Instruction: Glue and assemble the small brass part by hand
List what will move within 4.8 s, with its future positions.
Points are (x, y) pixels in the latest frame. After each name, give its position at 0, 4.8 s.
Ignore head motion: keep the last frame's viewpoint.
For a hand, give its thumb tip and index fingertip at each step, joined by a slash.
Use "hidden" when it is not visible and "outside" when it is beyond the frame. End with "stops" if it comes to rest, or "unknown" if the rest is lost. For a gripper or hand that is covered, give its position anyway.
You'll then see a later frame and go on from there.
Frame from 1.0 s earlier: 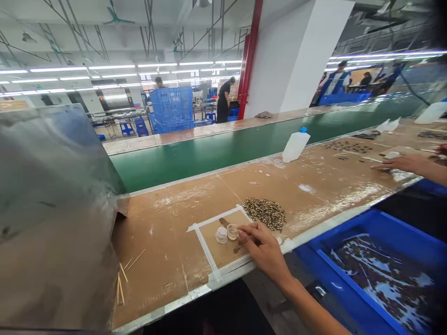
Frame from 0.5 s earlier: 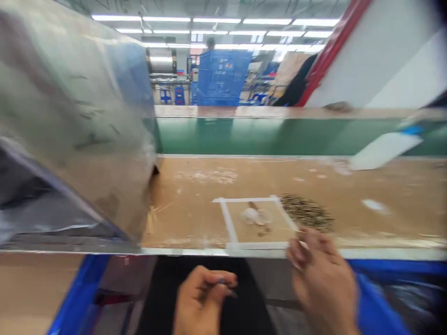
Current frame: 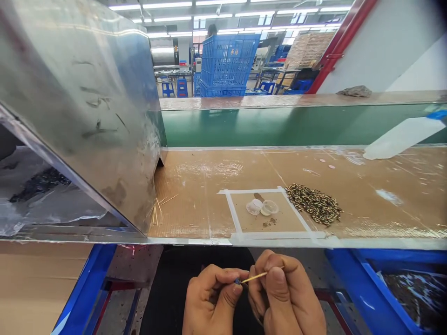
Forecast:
right hand: (271, 261)/(262, 280) (238, 291)/(229, 299)

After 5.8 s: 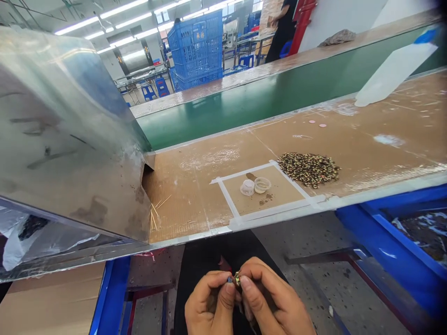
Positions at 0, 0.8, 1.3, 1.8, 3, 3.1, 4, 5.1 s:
wooden toothpick: (252, 328) hidden hidden (247, 330) hidden hidden outside outside
small blue-grey part: (230, 279) (234, 292) (231, 291) (229, 290) (234, 297) (235, 300) (233, 298) (236, 305)
small brass part: (237, 279) (238, 288) (235, 288) (233, 287) hidden hidden (234, 290) (237, 298)
left hand: (236, 282)/(229, 282) (228, 286)/(236, 291) (230, 290)/(232, 294) (227, 290)/(230, 297) (230, 297)/(239, 304) (230, 297)/(239, 305) (230, 295)/(242, 305) (233, 303)/(243, 312)
right hand: (241, 279)/(238, 295) (233, 292)/(237, 295) unknown

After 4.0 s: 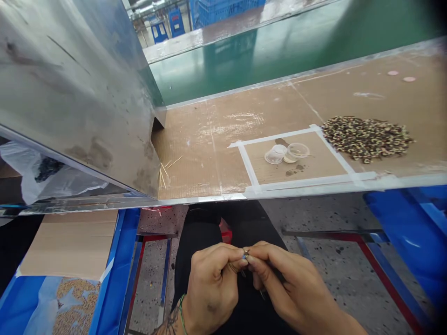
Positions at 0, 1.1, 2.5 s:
small brass part: (247, 251) (249, 258) (244, 260)
left hand: (241, 254)/(253, 264) (244, 261)/(254, 270) (239, 265)/(243, 258)
right hand: (254, 256)/(245, 264) (256, 264)/(248, 274) (251, 258)/(245, 271)

